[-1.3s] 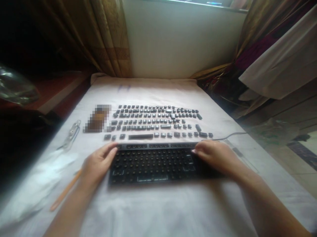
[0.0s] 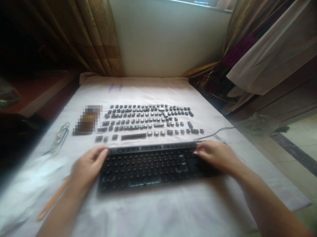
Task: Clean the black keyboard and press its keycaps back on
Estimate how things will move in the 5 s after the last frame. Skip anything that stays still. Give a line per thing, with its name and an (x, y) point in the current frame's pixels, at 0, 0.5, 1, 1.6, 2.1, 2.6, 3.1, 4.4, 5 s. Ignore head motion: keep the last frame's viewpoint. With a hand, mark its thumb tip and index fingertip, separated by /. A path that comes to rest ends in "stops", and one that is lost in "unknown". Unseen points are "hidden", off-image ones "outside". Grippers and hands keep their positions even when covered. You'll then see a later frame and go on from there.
small pink cleaning cloth: (196, 153) (195, 154) (196, 158) (149, 160) (138, 164) (112, 168) (139, 165) (181, 158) (178, 160)
right hand: (197, 151)/(197, 153) (200, 155)/(196, 157) (200, 157)/(196, 159) (153, 161)/(151, 163) (141, 165)/(139, 166) (114, 167)/(116, 168) (141, 165)/(142, 167) (185, 157)/(183, 160) (183, 159)/(181, 162)

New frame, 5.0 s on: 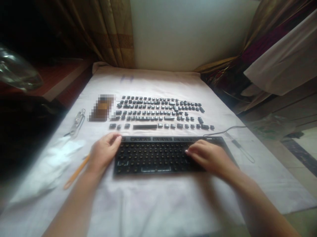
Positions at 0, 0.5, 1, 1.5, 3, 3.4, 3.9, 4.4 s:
small pink cleaning cloth: (187, 151) (202, 151) (139, 159) (126, 161) (194, 158) (192, 145) (192, 159) (184, 164)
right hand: (193, 151)/(190, 154) (203, 152)/(203, 155) (141, 159)/(141, 161) (128, 160)/(129, 161) (200, 158)/(195, 161) (195, 146)/(193, 149) (195, 158)/(196, 160) (188, 164)/(185, 167)

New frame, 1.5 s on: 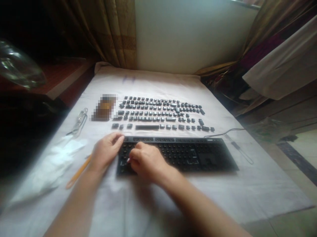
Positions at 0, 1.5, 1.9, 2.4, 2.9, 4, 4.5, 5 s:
small pink cleaning cloth: (129, 160) (196, 158) (194, 146) (194, 159) (186, 164) (134, 169) (157, 148) (154, 151)
right hand: (130, 159)/(132, 161) (201, 159)/(196, 161) (196, 147)/(194, 149) (197, 158)/(198, 160) (189, 164)/(187, 167) (137, 167)/(136, 172) (162, 151)/(157, 149) (160, 153)/(155, 150)

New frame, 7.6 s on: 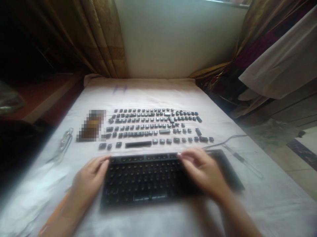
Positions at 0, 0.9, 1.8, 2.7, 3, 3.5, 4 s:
small pink cleaning cloth: (180, 156) (137, 179) (132, 183) (131, 192) (141, 180) (129, 187) (127, 176)
left hand: (107, 161)/(110, 157) (130, 188)/(133, 174) (127, 188)/(130, 187) (124, 190)/(130, 176) (123, 199)/(128, 201) (122, 185)/(125, 186) (120, 181)/(122, 178)
right hand: (185, 156)/(182, 155) (139, 175)/(142, 181) (128, 192)/(128, 184) (139, 177)/(134, 178) (156, 161)/(155, 162) (136, 176)/(131, 177) (132, 180)/(127, 183)

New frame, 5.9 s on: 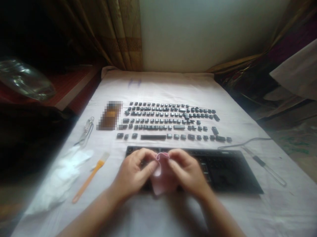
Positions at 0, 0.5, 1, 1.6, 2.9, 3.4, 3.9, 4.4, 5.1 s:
small pink cleaning cloth: (163, 174) (163, 176) (163, 175) (159, 177) (157, 167) (159, 178) (173, 177) (167, 169) (158, 162)
left hand: (156, 161)/(156, 162) (157, 163)/(158, 165) (158, 166)/(157, 162) (155, 159)/(155, 166) (156, 162)/(153, 166) (156, 177)/(155, 178) (158, 181)/(158, 166) (172, 183)/(172, 178) (120, 150)/(126, 144)
right hand: (167, 159)/(166, 161) (163, 161)/(161, 159) (168, 158)/(163, 157) (165, 166)/(160, 168) (163, 170)/(158, 165) (159, 176)/(156, 175) (173, 157)/(168, 159) (169, 154)/(166, 154) (162, 163)/(157, 163)

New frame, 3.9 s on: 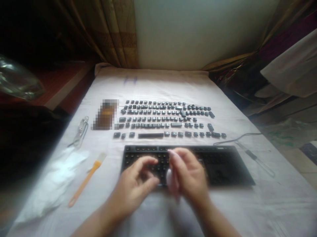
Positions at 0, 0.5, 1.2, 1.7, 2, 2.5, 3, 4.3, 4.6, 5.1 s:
small pink cleaning cloth: (171, 175) (165, 167) (156, 161) (124, 158) (137, 159) (128, 154) (129, 162) (141, 165) (147, 165) (136, 160)
left hand: (157, 179)/(156, 164) (171, 181)/(170, 175) (116, 151)/(123, 144) (120, 153)/(126, 145) stops
right hand: (171, 155)/(166, 157) (167, 152)/(164, 152) (161, 161)/(155, 162) (129, 156)/(130, 163) (142, 157)/(143, 164) (134, 152)/(134, 158) (135, 164)/(134, 170) (146, 165)/(143, 168) (153, 164)/(150, 169) (141, 162)/(139, 168)

